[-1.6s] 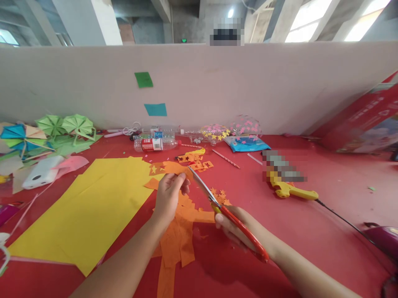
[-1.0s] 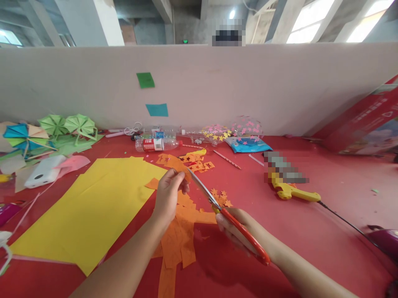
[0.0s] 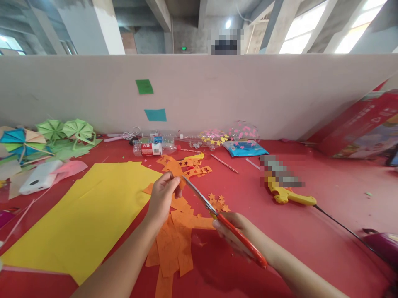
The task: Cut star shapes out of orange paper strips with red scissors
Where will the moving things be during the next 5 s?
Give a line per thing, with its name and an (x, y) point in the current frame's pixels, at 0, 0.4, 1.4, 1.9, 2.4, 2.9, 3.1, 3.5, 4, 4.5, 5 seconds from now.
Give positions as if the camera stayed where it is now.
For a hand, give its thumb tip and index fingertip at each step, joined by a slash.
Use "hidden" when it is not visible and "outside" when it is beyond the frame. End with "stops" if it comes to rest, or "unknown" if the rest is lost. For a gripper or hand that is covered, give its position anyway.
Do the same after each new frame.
orange paper strip with star cutouts: (173, 166) (173, 166) (164, 183) (164, 184) (164, 186) (164, 182) (164, 180) (174, 164) (179, 162) (181, 161) (185, 163)
left hand: (179, 178)/(176, 188) (178, 178)/(175, 188) (183, 182)/(185, 192) (183, 182)/(185, 195) (184, 182)/(186, 196) (183, 182)/(185, 193) (182, 183)/(184, 192) (178, 178)/(176, 184) (181, 176)/(181, 183) (179, 177)/(178, 185) (181, 179)/(179, 186)
right hand: (208, 222)/(227, 235) (207, 222)/(227, 235) (209, 220)/(219, 242) (208, 222)/(220, 243) (207, 218)/(220, 243) (205, 222)/(224, 243) (206, 222)/(226, 242) (205, 224)/(225, 241) stops

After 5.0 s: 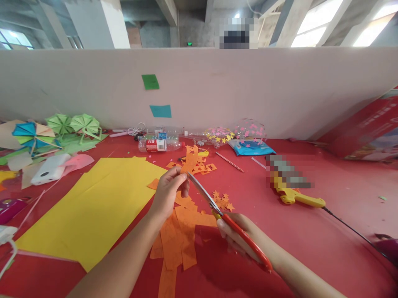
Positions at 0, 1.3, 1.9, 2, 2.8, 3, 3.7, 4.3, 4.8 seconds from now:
orange paper strip with star cutouts: (191, 160) (191, 161) (183, 159) (183, 158) (186, 159) (188, 157) (198, 163) (202, 164) (205, 170)

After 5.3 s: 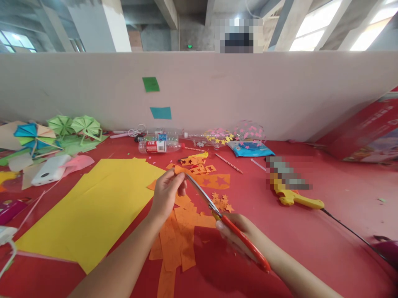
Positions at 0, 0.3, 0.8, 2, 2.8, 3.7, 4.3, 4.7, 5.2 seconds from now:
orange paper strip with star cutouts: (206, 180) (205, 172) (206, 177) (202, 177) (202, 182) (204, 185) (206, 175) (203, 177) (198, 164)

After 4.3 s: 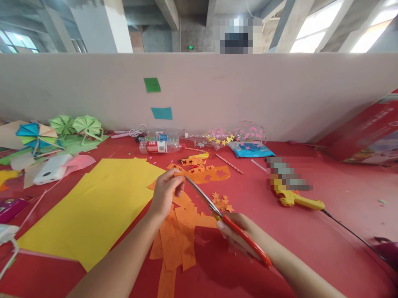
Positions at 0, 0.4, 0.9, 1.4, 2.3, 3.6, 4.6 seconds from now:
orange paper strip with star cutouts: (206, 175) (204, 177) (199, 165) (198, 168) (197, 170) (209, 187) (195, 188)
left hand: (181, 177)/(180, 185) (181, 178)/(180, 186) (184, 177)/(183, 187) (187, 180)/(183, 191) (187, 180)/(185, 190) (188, 176)/(190, 186) (184, 177)/(182, 187)

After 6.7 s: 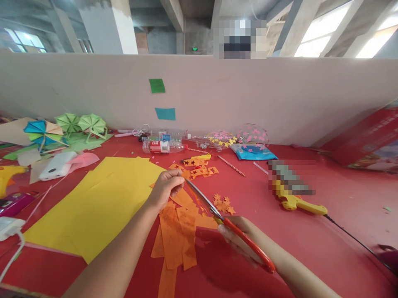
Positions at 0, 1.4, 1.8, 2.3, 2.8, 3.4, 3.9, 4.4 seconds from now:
orange paper strip with star cutouts: (192, 193) (207, 187) (208, 184) (209, 188) (210, 192) (210, 189) (209, 189) (208, 193)
left hand: (183, 178)/(176, 186) (191, 179)/(188, 190) (191, 179)/(190, 190) stops
right hand: (211, 228)/(232, 239) (212, 222)/(227, 239) (213, 216)/(226, 242) (213, 217)/(228, 239) stops

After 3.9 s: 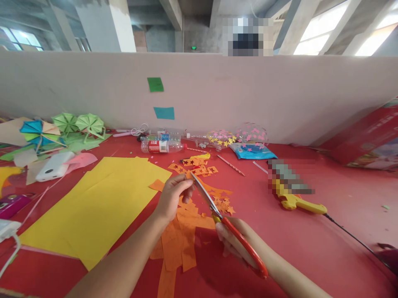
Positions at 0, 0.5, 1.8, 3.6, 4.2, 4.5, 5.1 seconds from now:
orange paper strip with star cutouts: (209, 190) (208, 194) (188, 188) (184, 188) (181, 193) (181, 195) (180, 196)
left hand: (192, 181)/(192, 191) (191, 180)/(191, 190) (185, 178)/(185, 183) stops

